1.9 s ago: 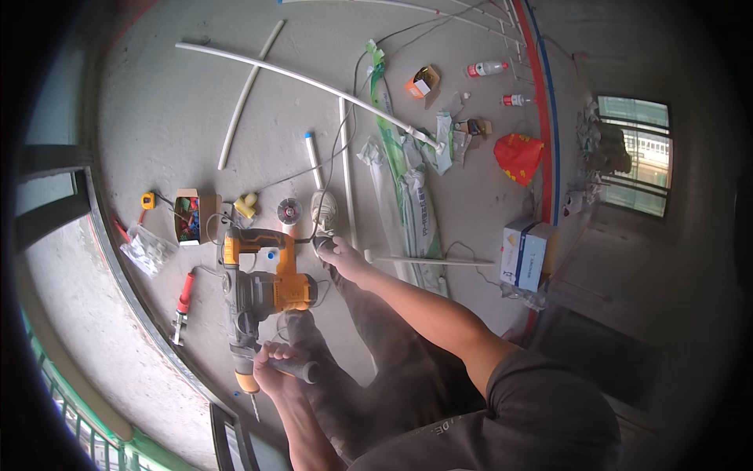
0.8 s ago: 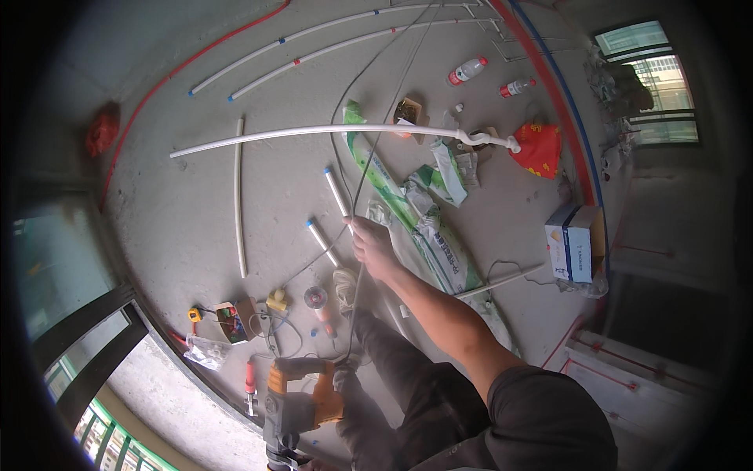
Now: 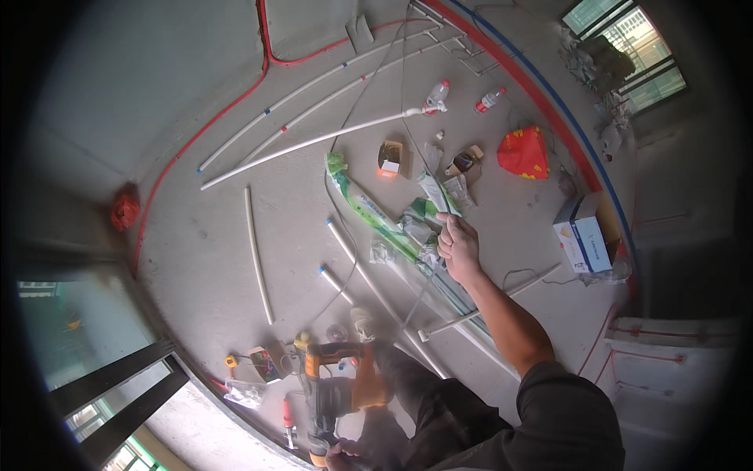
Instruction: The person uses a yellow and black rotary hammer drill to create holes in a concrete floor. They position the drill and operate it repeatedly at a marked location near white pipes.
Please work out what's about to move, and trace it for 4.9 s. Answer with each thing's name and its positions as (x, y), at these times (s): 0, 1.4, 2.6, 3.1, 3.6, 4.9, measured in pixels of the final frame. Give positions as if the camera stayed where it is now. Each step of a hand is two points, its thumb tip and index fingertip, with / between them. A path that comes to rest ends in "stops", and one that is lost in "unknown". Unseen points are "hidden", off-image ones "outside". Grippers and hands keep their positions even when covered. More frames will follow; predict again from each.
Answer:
yellow and black rotary hammer drill: (334, 394) (305, 345) (281, 329) (308, 339) (327, 361) (358, 442)
grey drill power cord with yellow plug: (445, 230) (418, 189) (344, 201) (362, 241) (362, 241) hidden
white pipe with end fitting: (315, 140) (279, 155) stops
left hand: (338, 431)/(344, 438) (308, 395)/(314, 404) (279, 385)/(279, 389) (306, 369)/(313, 377) (367, 393)/(341, 387) (384, 450)/(376, 449)
right hand: (450, 217)/(437, 218) (429, 145)/(425, 151) (383, 218)/(385, 220) (360, 394)/(354, 391) (386, 420)/(382, 414) unknown

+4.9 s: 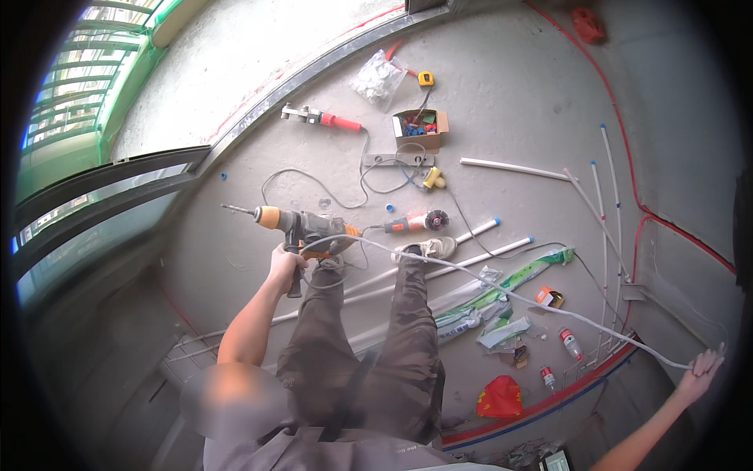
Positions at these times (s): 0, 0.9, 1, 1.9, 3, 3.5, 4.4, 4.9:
yellow and black rotary hammer drill: (315, 230) (287, 218) (282, 221) (283, 213) stops
grey drill power cord with yellow plug: hidden (488, 288) (458, 267) (418, 246) (343, 193) (374, 206) (339, 221) (420, 225)
yellow extension socket: (434, 179) (434, 179) (434, 179) (434, 179) (434, 179) (434, 187) (458, 226) (441, 218)
left hand: (304, 265)/(300, 250) (282, 215)/(275, 220) (281, 212)/(273, 217) (301, 307)/(302, 309) (362, 197)/(355, 193) (386, 210)/(380, 208) (355, 225)/(353, 217) (414, 234)/(418, 219)

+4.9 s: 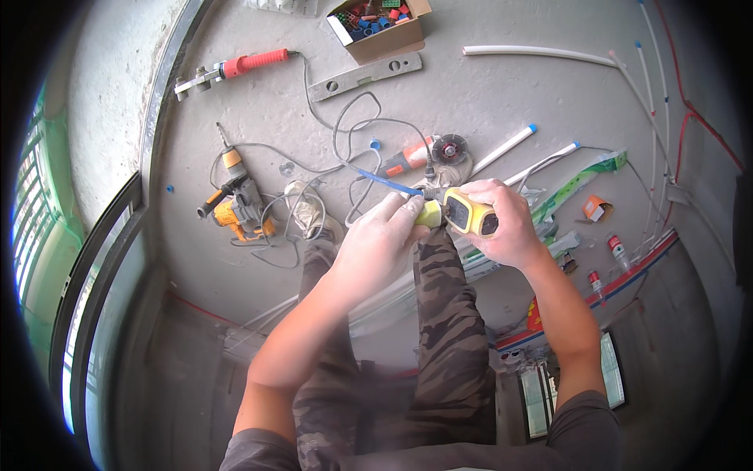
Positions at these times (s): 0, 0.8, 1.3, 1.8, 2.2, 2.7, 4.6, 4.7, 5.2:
yellow and black rotary hammer drill: (245, 203) (245, 203) (245, 203) (245, 203) (239, 203) (214, 245) (249, 368) (243, 372) (233, 369)
grey drill power cord with yellow plug: (427, 213) (436, 208) (430, 183) (215, 282) stops
yellow extension socket: (468, 214) (456, 220) (424, 198) (424, 167) (461, 91) (414, 60) stops
left hand: (420, 233)/(421, 203) (423, 223)/(422, 206) (405, 198)/(405, 184) (376, 191)/(365, 155) (232, 198)/(231, 192) (212, 292)/(207, 286) (265, 367)/(263, 351) (257, 374)/(263, 358) (248, 360)/(237, 349)
right hand: (456, 227)/(475, 196) (446, 232)/(453, 205) (419, 215)/(414, 187) (432, 184)/(427, 154) (479, 121)/(469, 97) (325, 266)/(328, 231) (257, 421)/(250, 407) (256, 425)/(248, 413) (251, 418)/(243, 406)

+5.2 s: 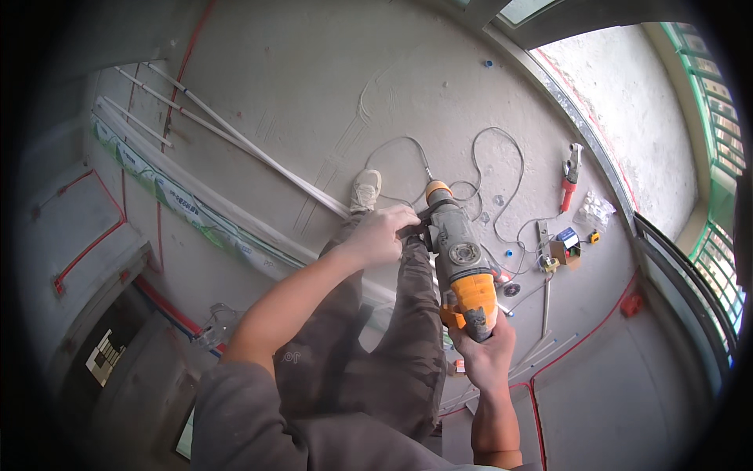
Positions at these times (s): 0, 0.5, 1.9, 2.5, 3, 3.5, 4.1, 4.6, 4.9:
yellow and black rotary hammer drill: (460, 253) (481, 276) (458, 264) (446, 258) (463, 264) (470, 265) (468, 265) (474, 264) (480, 267)
left hand: (393, 231)/(411, 213) (423, 277)/(434, 261) (418, 272)/(421, 223) (412, 239)/(419, 219) (424, 260)/(439, 220) (424, 236)/(437, 232) (413, 227)/(427, 222) (413, 256)/(422, 268) (439, 264)/(431, 245)
right hand: (456, 333)/(462, 309) (490, 349)/(493, 328) (453, 336)/(464, 311) (456, 335)/(469, 304) (465, 341)/(490, 300) (475, 342)/(502, 299) (483, 342)/(509, 298) stops

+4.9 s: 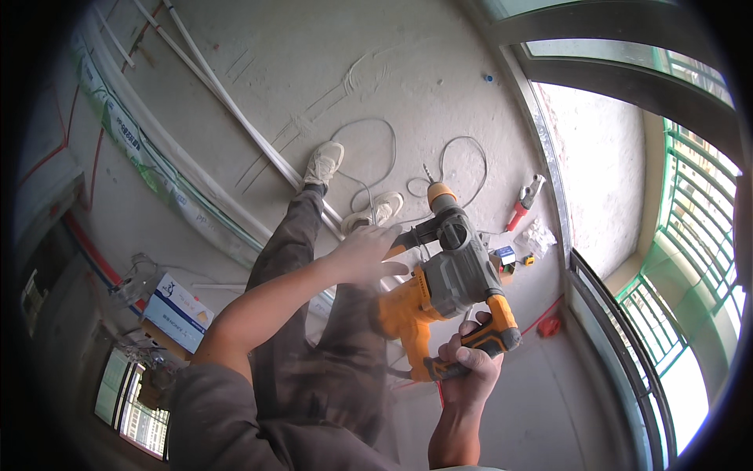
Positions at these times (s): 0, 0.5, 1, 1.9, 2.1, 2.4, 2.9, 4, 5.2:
yellow and black rotary hammer drill: (456, 277) (457, 284) (458, 285) (335, 276) (289, 256) (244, 218) (238, 217) (234, 256) (216, 272)
left hand: (404, 261)/(396, 240) (411, 265)/(403, 250) (408, 261)/(395, 245) (284, 302)/(284, 293) (272, 274)/(267, 273) (268, 237)/(267, 238) (259, 229)/(259, 213) (242, 262)/(250, 258) (231, 272)/(219, 267)
right hand: (461, 352)/(481, 313) (453, 364)/(481, 325) (458, 379)/(480, 338) (381, 351)/(381, 304) (307, 322)/(313, 284) (206, 279)/(212, 267) (223, 286)/(224, 274) (240, 319)/(242, 296) (213, 326)/(212, 307)

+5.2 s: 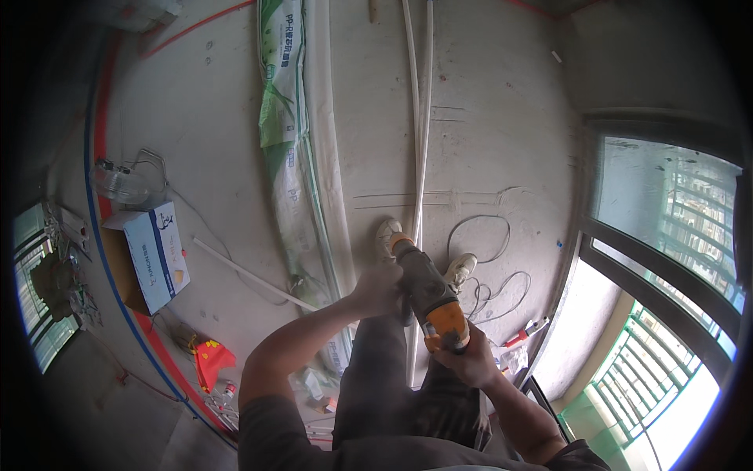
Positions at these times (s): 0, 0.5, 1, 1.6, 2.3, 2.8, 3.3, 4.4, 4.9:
yellow and black rotary hammer drill: (429, 294) (437, 280) (459, 290) (477, 286) (437, 270) (420, 255) (431, 268) (417, 245) (414, 245)
left hand: (402, 295)/(395, 284) (407, 263)/(404, 253) (432, 267)/(424, 271) (448, 276)/(440, 277) (419, 266)/(416, 261) (403, 253)/(398, 249) (411, 260)/(402, 260) (401, 231)/(388, 232) (399, 229)/(385, 229)
right hand: (435, 349)/(439, 330) (438, 334)/(442, 325) (483, 334)/(482, 324) (509, 321)/(507, 315) (457, 291)/(459, 286) (429, 279)/(433, 275) (452, 279)/(449, 285) (439, 249)/(439, 252) (440, 244)/(439, 246)

